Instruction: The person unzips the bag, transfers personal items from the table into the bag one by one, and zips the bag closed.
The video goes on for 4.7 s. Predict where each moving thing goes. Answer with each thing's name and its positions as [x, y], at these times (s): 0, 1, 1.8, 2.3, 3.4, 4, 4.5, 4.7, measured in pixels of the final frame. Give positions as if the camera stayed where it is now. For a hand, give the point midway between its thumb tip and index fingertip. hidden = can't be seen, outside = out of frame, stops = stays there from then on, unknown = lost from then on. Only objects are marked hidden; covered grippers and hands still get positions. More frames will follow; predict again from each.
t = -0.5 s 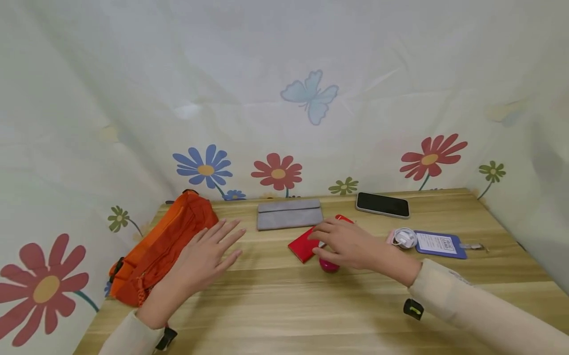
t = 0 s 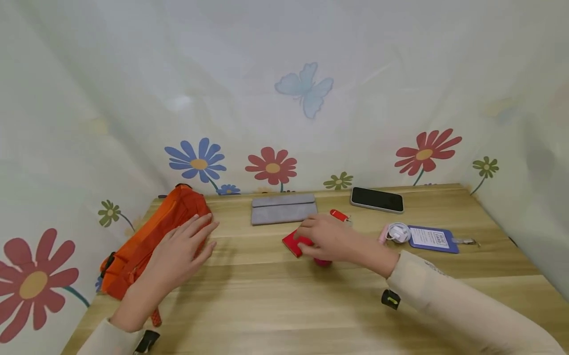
orange waist bag: [153, 243] [153, 243] [172, 243] [166, 245] [168, 245] [172, 243] [181, 242] [185, 245]
left hand: [213, 235] [183, 236] [136, 245] [122, 259] [121, 263] [132, 261] [139, 258] [142, 254]
right hand: [292, 243] [257, 236] [240, 223] [227, 216] [200, 224] [208, 227] [218, 236] [223, 244]

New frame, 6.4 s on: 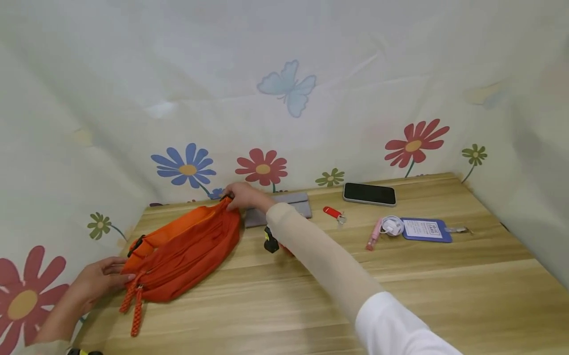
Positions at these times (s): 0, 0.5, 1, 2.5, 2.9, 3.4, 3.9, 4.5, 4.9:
orange waist bag: [186, 252] [187, 268] [191, 272] [195, 273] [198, 272] [201, 271] [205, 272] [213, 268] [212, 269]
left hand: [132, 265] [132, 260] [152, 234] [198, 215] [203, 213] [205, 216] [209, 216] [213, 216] [214, 216]
right hand: [222, 202] [232, 228] [238, 264] [212, 220] [209, 218] [213, 225] [216, 219] [220, 223] [225, 224]

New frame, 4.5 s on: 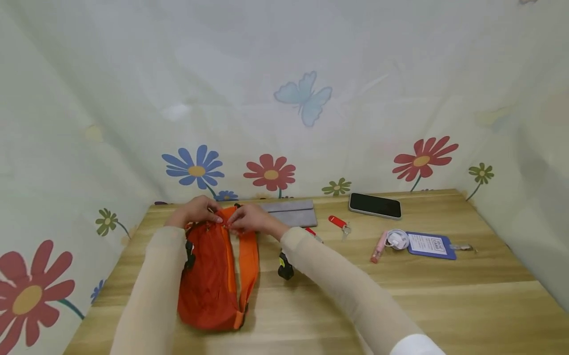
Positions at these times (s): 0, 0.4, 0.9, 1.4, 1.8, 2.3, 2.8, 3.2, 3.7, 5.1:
left hand: [219, 218] [220, 218] [222, 219] [223, 219] [223, 218] [223, 219] [222, 219] [224, 217] [224, 215] [221, 207]
right hand: [226, 225] [231, 226] [237, 233] [240, 236] [241, 242] [241, 246] [244, 252] [250, 255] [251, 265] [251, 298]

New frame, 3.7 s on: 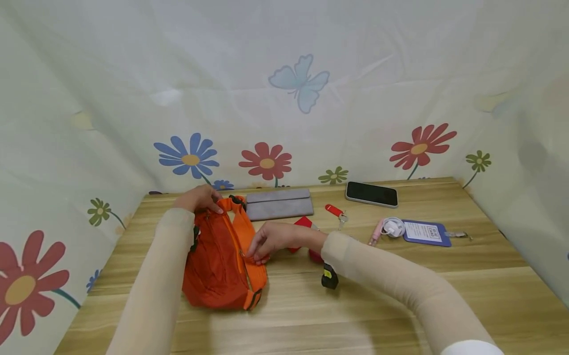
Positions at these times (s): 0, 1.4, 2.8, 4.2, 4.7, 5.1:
orange waist bag: [221, 256] [210, 257] [203, 256] [201, 261] [199, 262] [196, 260]
left hand: [220, 206] [216, 197] [211, 198] [207, 237] [204, 239] [201, 234]
right hand: [247, 255] [247, 288] [230, 295] [236, 257] [233, 260] [224, 255]

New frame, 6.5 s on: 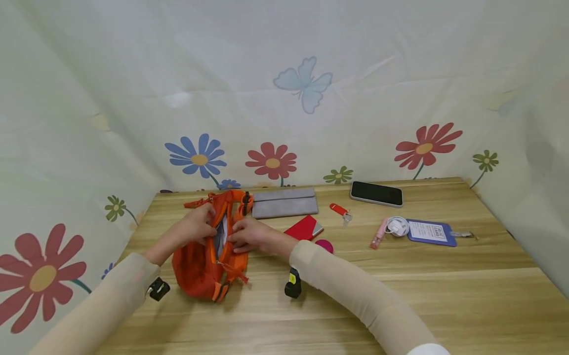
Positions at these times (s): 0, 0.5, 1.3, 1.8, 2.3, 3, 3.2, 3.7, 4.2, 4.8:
orange waist bag: [209, 248] [207, 237] [201, 245] stops
left hand: [213, 223] [189, 209] [197, 214] [201, 215] [202, 216] [207, 219] stops
right hand: [227, 236] [235, 235] [268, 203] [281, 192] [284, 194] [288, 195] [285, 194] [282, 196] [279, 204] [278, 203]

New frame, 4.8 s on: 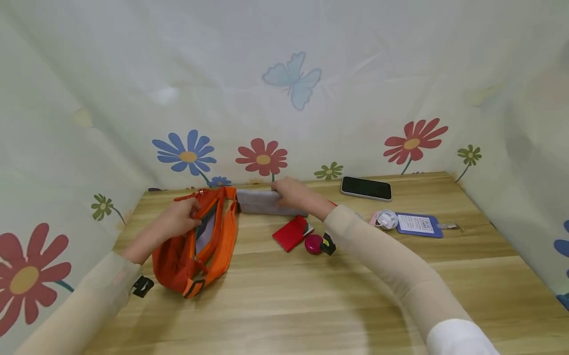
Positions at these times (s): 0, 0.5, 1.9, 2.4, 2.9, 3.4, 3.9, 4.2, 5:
orange waist bag: [194, 245] [196, 244] [203, 245] [210, 245] [205, 247] [208, 240] [209, 233] [213, 230] [214, 227]
gray long wallet: [271, 202] [262, 194] [235, 224] [236, 225] [235, 231] [236, 228] [234, 223] [234, 221] [231, 217]
left hand: [199, 216] [200, 215] [211, 212] [214, 210] [213, 235] [213, 248] [213, 256] [215, 253] [213, 246]
right hand: [269, 200] [261, 192] [232, 208] [233, 213] [237, 223] [235, 217] [234, 212] [234, 218] [231, 213]

